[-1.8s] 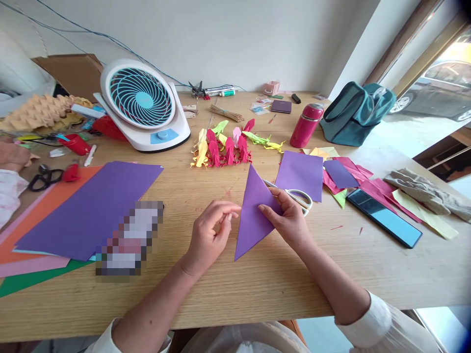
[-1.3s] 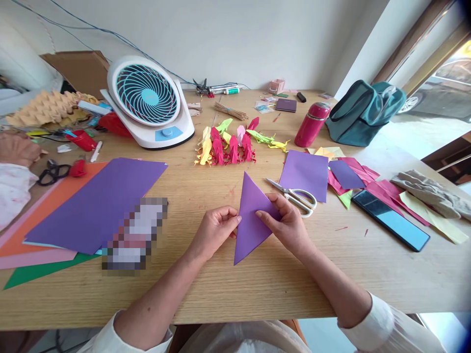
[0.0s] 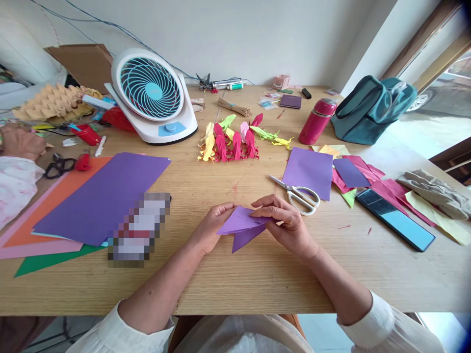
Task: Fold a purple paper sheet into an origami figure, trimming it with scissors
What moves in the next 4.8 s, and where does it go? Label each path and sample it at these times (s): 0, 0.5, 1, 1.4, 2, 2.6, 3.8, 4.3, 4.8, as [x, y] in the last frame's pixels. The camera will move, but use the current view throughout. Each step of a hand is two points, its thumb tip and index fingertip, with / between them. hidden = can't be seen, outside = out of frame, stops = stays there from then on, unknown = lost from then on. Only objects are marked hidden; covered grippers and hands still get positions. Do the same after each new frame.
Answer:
folded purple paper triangle: [244, 226] [246, 226] [246, 222] [243, 213] [236, 201] [238, 202] [240, 200] [242, 199] [246, 195]
left hand: [246, 207]/[248, 213] [246, 211]/[251, 212] [247, 208]/[249, 206] [241, 201]/[239, 196] [232, 194]/[227, 187] [231, 196]/[229, 187] [233, 196]/[230, 183] [238, 196]/[237, 192] [252, 217]/[245, 215]
right hand: [266, 218]/[250, 217] [265, 216]/[253, 209] [262, 213]/[255, 204] [262, 203]/[259, 195] [239, 227]/[238, 235] [237, 229]/[239, 237] [234, 229]/[237, 237] [235, 226]/[241, 236] [239, 221]/[243, 233]

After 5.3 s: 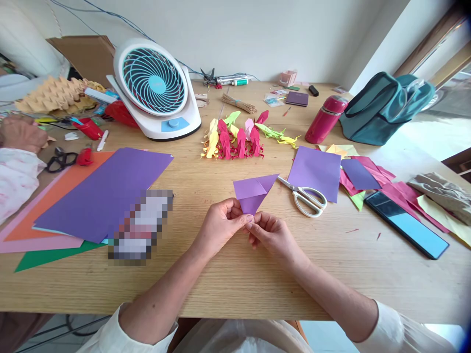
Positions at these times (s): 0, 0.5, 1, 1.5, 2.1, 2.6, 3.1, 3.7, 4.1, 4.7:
folded purple paper triangle: [252, 193] [251, 194] [255, 194] [254, 196] [251, 196] [248, 195] [259, 200] [264, 208] [264, 209] [255, 204]
left hand: [257, 217]/[248, 217] [257, 212]/[247, 215] [255, 211]/[246, 212] [253, 210]/[246, 211] [247, 205]/[240, 202] [245, 204]/[239, 198] [250, 206]/[243, 208] [251, 210]/[248, 215] [246, 210]/[247, 214] [243, 200]/[237, 203]
right hand: [245, 222]/[249, 230] [244, 224]/[250, 230] [244, 224]/[252, 231] [245, 223]/[252, 231] [245, 226]/[250, 232] [247, 224]/[251, 228] [258, 212]/[257, 213] [254, 217]/[257, 225] [253, 218]/[255, 223] [253, 213]/[255, 219]

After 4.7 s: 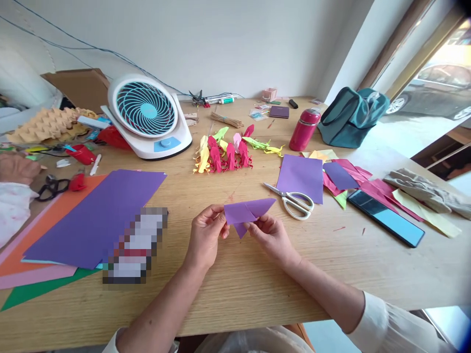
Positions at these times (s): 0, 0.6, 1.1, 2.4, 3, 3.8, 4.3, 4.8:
folded purple paper triangle: [245, 213] [241, 206] [245, 206] [238, 221] [236, 222] [236, 226] [235, 229] [234, 229]
left hand: [233, 211]/[228, 214] [234, 210]/[224, 213] [236, 211]/[227, 214] [247, 224]/[240, 224] [243, 220]/[236, 222] [242, 217]/[234, 221] [237, 215]/[231, 217] [235, 214]/[231, 217]
right hand: [244, 222]/[247, 227] [249, 216]/[249, 221] [255, 212]/[253, 218] [253, 229]/[252, 234] [249, 230]/[247, 233] [247, 230]/[248, 236] stops

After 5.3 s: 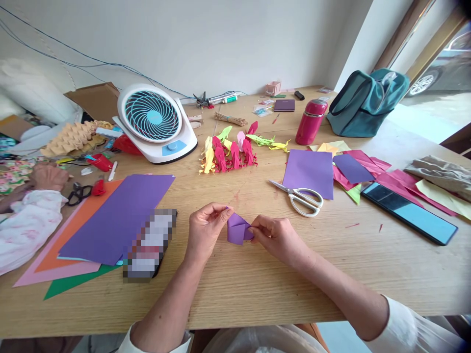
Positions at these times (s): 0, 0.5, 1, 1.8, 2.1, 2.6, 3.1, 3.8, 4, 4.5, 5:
left hand: [235, 210]/[231, 214] [233, 208]/[229, 212] [236, 209]/[232, 211] [243, 219]/[235, 223] [240, 216]/[232, 222] [235, 213]/[228, 218] [236, 213]/[227, 221] [238, 215]/[231, 223] stops
right hand: [252, 230]/[252, 237] [252, 232]/[253, 238] [251, 232]/[253, 240] [251, 233]/[252, 240] [252, 233]/[253, 240] [251, 234]/[253, 241] [251, 232]/[252, 240] [249, 231]/[248, 234] stops

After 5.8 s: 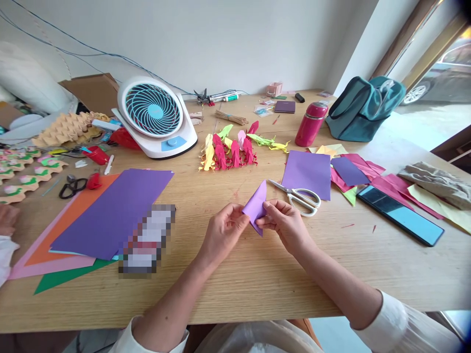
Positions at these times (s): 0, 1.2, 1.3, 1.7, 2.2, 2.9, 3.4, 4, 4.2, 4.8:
folded purple paper triangle: [256, 207] [253, 207] [253, 207] [251, 203] [249, 209] [255, 216] [256, 249] [255, 253] stops
left hand: [251, 213]/[250, 215] [252, 210]/[250, 216] [252, 210]/[251, 214] [249, 208]/[247, 210] [256, 214]/[249, 203] [249, 229]/[232, 228] [248, 262]/[242, 261] [243, 263]/[245, 266] [243, 268]/[249, 273] [238, 275]/[249, 275]
right hand: [263, 202]/[265, 211] [259, 209]/[259, 212] [260, 209]/[260, 212] [260, 208]/[260, 214] [258, 207]/[261, 217] [264, 216]/[268, 227] [275, 268]/[277, 284] [273, 271]/[258, 260] stops

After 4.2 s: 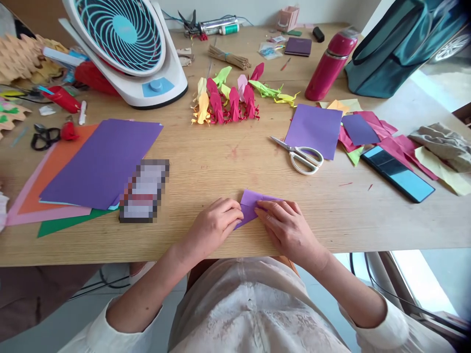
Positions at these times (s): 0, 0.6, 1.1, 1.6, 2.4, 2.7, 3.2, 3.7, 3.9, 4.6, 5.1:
folded purple paper triangle: [252, 205] [250, 206] [253, 205] [253, 204] [258, 201] stops
left hand: [239, 218]/[244, 222] [234, 223]/[244, 224] [235, 222]/[254, 209] [239, 223]/[255, 213] [244, 218]/[256, 202] [246, 219]/[258, 202] [246, 219]/[256, 202] [247, 219]/[258, 200] [248, 219]/[257, 200] [248, 219]/[258, 200] [252, 219]/[259, 200]
right hand: [266, 220]/[254, 213] [265, 220]/[253, 213] [265, 220]/[254, 213] [266, 220]/[253, 212] [267, 221]/[259, 207] [267, 221]/[258, 204] [269, 222]/[260, 204] [266, 220]/[253, 197] stops

